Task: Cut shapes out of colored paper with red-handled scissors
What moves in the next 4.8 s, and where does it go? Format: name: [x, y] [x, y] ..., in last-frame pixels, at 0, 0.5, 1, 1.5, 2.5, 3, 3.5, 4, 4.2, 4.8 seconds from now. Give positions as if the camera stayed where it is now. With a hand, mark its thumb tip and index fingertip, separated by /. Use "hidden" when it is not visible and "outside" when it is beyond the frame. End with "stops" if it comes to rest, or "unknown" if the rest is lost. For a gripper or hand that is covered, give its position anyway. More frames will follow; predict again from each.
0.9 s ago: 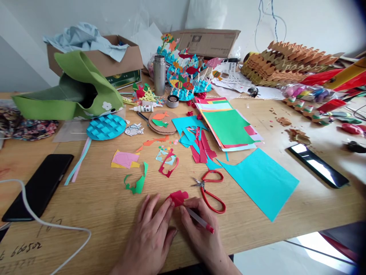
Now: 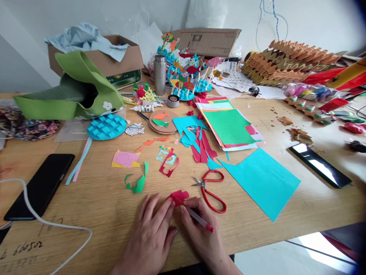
red pen with clear barrel: [198, 218] [199, 218] [199, 218] [199, 218] [201, 219] [198, 218] [202, 216] [215, 216] [204, 210] [208, 224]
left hand: [170, 224]/[175, 205] [170, 224]/[175, 205] [170, 225]/[175, 205] [169, 224]/[175, 205] [170, 225]/[175, 204] [170, 225]/[175, 205] [170, 224]/[175, 204] [172, 226]/[176, 205] [172, 225]/[175, 203] [160, 222]/[173, 205]
right hand: [183, 207]/[182, 210] [183, 207]/[183, 210] [184, 207]/[183, 209] [184, 207]/[184, 211] [186, 206]/[185, 209] [183, 207]/[182, 209] [187, 204]/[187, 208] [204, 204]/[201, 196] [194, 202]/[189, 195] [198, 210]/[193, 202]

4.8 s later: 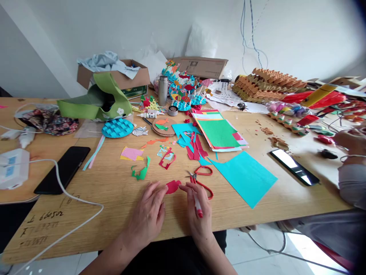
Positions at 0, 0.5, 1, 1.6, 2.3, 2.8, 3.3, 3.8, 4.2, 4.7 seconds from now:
red pen with clear barrel: [196, 201] [186, 194] [191, 208] [195, 210] [195, 210] [193, 210] stops
left hand: [158, 202]/[169, 188] [162, 208]/[173, 195] [165, 204]/[174, 196] [170, 212]/[175, 198] [174, 211]/[176, 197] stops
right hand: [189, 191]/[185, 185] [183, 193]/[175, 184] [189, 205]/[179, 193] [185, 202]/[183, 197] [185, 202]/[185, 202] [183, 202]/[184, 202] stops

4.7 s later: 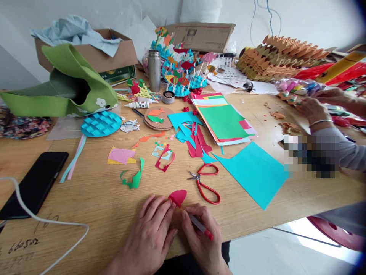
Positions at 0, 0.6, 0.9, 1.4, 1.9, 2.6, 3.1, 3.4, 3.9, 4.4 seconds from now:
red pen with clear barrel: [198, 224] [199, 223] [201, 223] [202, 222] [201, 222] [203, 221] [204, 220] [205, 220] [201, 223] [199, 222]
right hand: [185, 213]/[186, 216] [186, 213]/[186, 216] [187, 212]/[188, 215] [188, 210]/[189, 212] [187, 212]/[189, 215] [190, 209]/[191, 212] [191, 209]/[192, 212] [193, 208]/[194, 211] [187, 212]/[188, 215] [185, 212]/[186, 216]

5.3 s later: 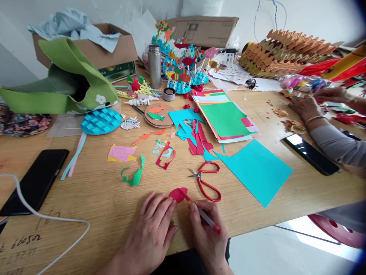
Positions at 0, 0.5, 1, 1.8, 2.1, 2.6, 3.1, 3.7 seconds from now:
red paper fish cutout: [178, 195] [179, 195] [177, 213] [172, 228] [173, 237] [173, 230] [170, 216] [172, 216]
red pen with clear barrel: [205, 217] [223, 227] [211, 215] [184, 211] [190, 196] [186, 169] [175, 170] [175, 170]
left hand: [176, 222]/[179, 203] [176, 222]/[179, 204] [173, 220]/[177, 204] [169, 220]/[176, 212] [169, 223]/[175, 225] [171, 207]/[175, 196] [156, 178]/[164, 173] [163, 185]/[169, 178]
right hand: [193, 206]/[194, 208] [215, 217]/[217, 214] [203, 207]/[201, 196] [181, 206]/[172, 204] [186, 197]/[178, 190] [181, 174]/[180, 157] [172, 203]/[173, 198] [177, 203]/[170, 203]

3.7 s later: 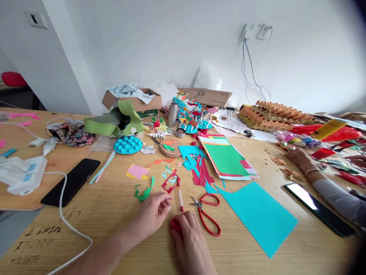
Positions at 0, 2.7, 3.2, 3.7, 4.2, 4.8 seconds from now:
red paper fish cutout: [175, 225] hidden [170, 144] [167, 144] stops
red-handled scissors: [206, 210] [206, 210] [206, 210] [206, 210] [205, 206] [212, 201]
right hand: [177, 229]/[171, 227] [172, 146]/[173, 144] [170, 147]/[171, 143] [194, 192]/[191, 187] [206, 207]/[202, 204] [184, 196]/[180, 182]

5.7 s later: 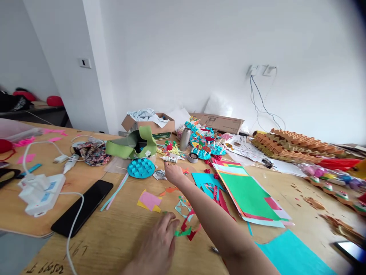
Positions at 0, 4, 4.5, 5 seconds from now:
red-handled scissors: [241, 259] [241, 259] [241, 259] [233, 262]
green paper scrap: [184, 232] [176, 230] stops

